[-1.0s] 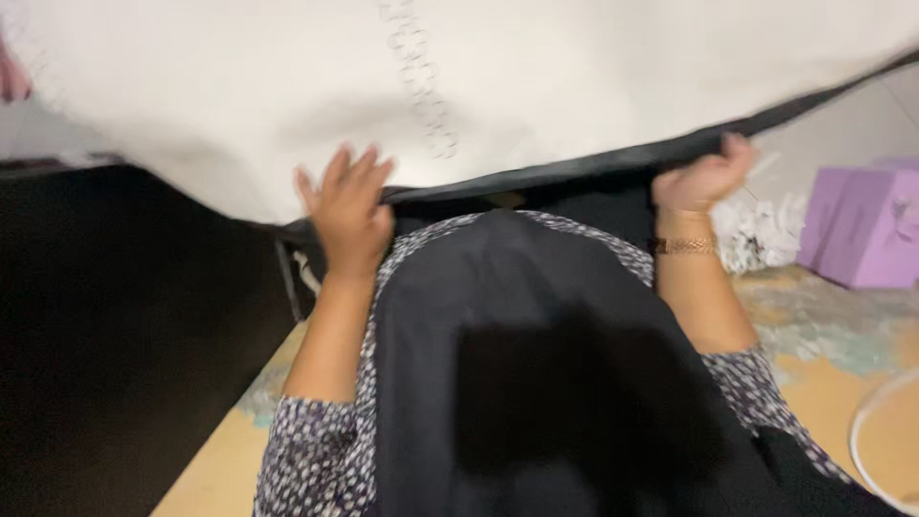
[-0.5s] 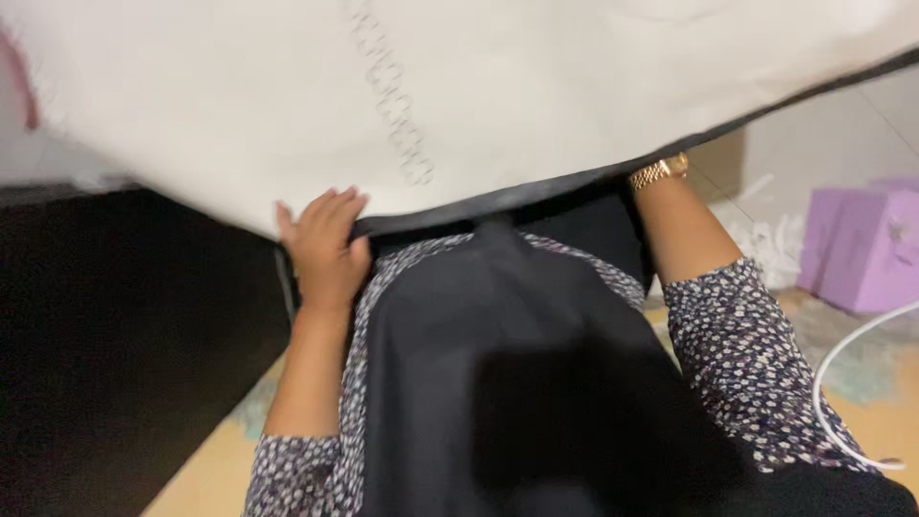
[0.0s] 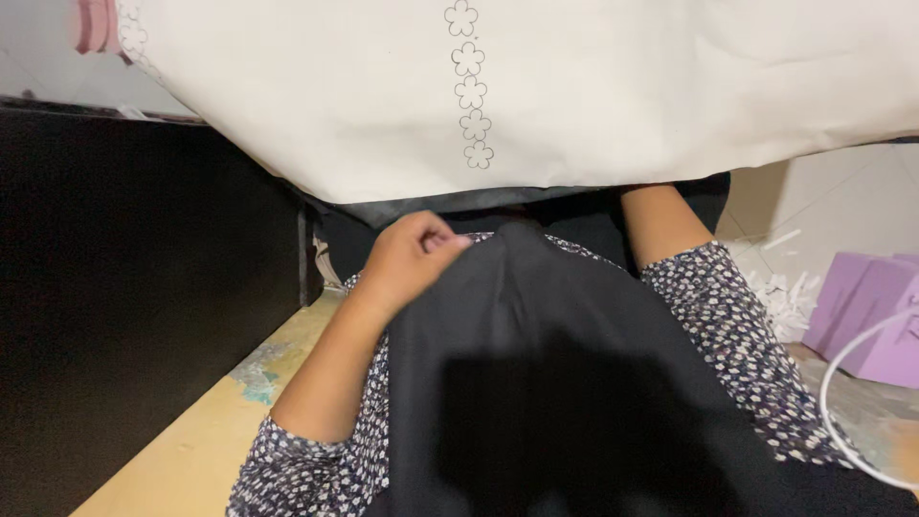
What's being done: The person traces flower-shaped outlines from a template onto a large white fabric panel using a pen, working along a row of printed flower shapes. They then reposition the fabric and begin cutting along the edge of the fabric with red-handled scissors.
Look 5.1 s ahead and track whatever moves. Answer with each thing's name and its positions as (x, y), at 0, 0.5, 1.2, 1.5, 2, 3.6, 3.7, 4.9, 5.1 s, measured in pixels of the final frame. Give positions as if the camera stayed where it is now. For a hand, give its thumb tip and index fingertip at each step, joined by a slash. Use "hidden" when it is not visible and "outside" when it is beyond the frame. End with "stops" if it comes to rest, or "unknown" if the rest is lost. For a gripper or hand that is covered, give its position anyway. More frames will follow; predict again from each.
white fabric panel with flower outlines: (488, 89) (493, 89) (507, 87) (506, 91) (512, 113) (517, 72) (516, 76) (508, 88) (515, 90)
red-handled scissors: hidden hidden hidden hidden hidden hidden (618, 41) (683, 262) (690, 289)
left hand: (459, 238)/(446, 227) (449, 194)/(468, 132) (462, 188)/(481, 136) (463, 186)/(485, 145) (483, 209)/(502, 177) (514, 153)/(520, 155) (502, 147)/(521, 148) (518, 161)/(522, 169) (532, 148)/(535, 151)
right hand: (574, 102)/(578, 78) (594, 95)/(597, 70) (611, 97)/(613, 68) (623, 96)/(625, 65) (651, 195)/(648, 169) unknown

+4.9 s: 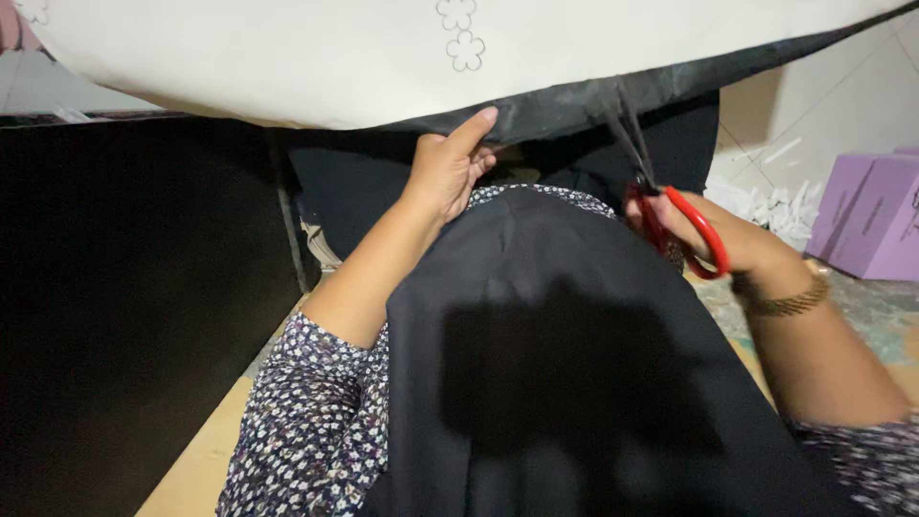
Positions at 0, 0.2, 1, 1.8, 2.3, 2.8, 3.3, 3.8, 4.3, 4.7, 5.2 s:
red-handled scissors: (653, 194) (662, 218) (555, 181) (554, 189) (558, 200) (549, 206) (545, 202) (541, 185) (543, 192) (539, 183) (534, 170)
left hand: (489, 114)/(494, 121) (501, 101)/(505, 103) (494, 116)/(498, 115) (501, 138)/(508, 146) (499, 132)/(506, 148) (504, 136)/(511, 140) (507, 140)/(514, 146) (509, 144)/(517, 154) (480, 107)/(498, 117) (490, 95)/(490, 95) (491, 99)/(492, 88)
right hand: (655, 204)/(633, 229) (662, 227)/(651, 264) (581, 173)/(535, 243) (568, 198)/(546, 254) (577, 217)/(536, 249) (556, 221)/(539, 262) (546, 223)/(552, 273) (543, 193)/(539, 241) (543, 209)/(554, 262) (543, 192)/(545, 246) (538, 180)/(539, 232)

